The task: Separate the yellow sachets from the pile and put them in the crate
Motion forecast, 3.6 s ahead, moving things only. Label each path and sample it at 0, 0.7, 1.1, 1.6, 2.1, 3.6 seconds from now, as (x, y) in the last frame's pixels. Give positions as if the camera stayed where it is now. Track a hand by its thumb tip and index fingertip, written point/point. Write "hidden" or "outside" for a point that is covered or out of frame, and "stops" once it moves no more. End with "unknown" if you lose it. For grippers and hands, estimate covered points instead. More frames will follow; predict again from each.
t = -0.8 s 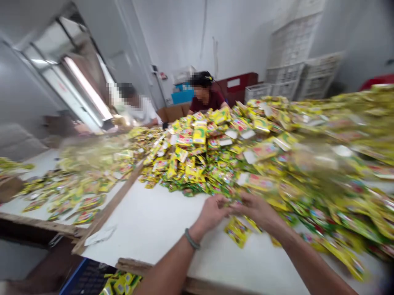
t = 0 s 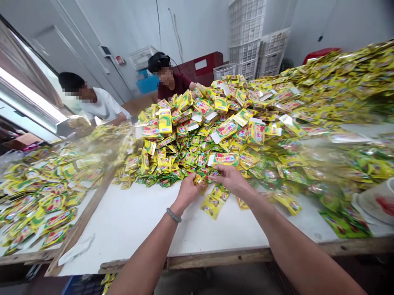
small yellow carton with white flap: (165, 121) (164, 117) (167, 131) (194, 191) (196, 193) (186, 189)
left hand: (207, 184)/(202, 182) (172, 120)/(156, 117) (174, 139)/(171, 134) (201, 197)/(199, 187) (204, 196)/(203, 186) (187, 183)/(182, 175)
right hand: (208, 177)/(211, 177) (207, 174)/(208, 176) (205, 176)/(204, 176) (206, 176)/(205, 175) (203, 182)/(202, 175) (192, 181)/(192, 179)

